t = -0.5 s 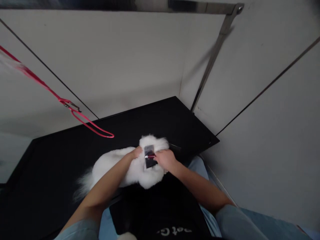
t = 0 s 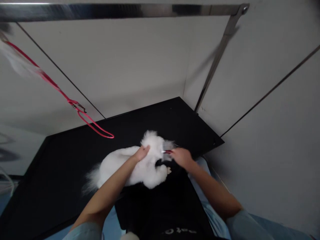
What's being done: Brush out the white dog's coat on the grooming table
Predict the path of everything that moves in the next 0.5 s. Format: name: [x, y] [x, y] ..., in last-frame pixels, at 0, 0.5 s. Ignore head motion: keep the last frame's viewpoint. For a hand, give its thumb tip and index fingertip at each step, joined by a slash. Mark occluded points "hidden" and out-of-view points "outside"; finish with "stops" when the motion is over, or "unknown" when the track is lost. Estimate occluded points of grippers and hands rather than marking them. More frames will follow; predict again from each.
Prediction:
slicker brush with red handle: [166, 151] [183, 140]
fluffy white dog: [134, 165] [142, 169]
left hand: [153, 146]/[152, 152] [151, 143]/[159, 143]
right hand: [173, 154]/[175, 157] [185, 140]/[186, 142]

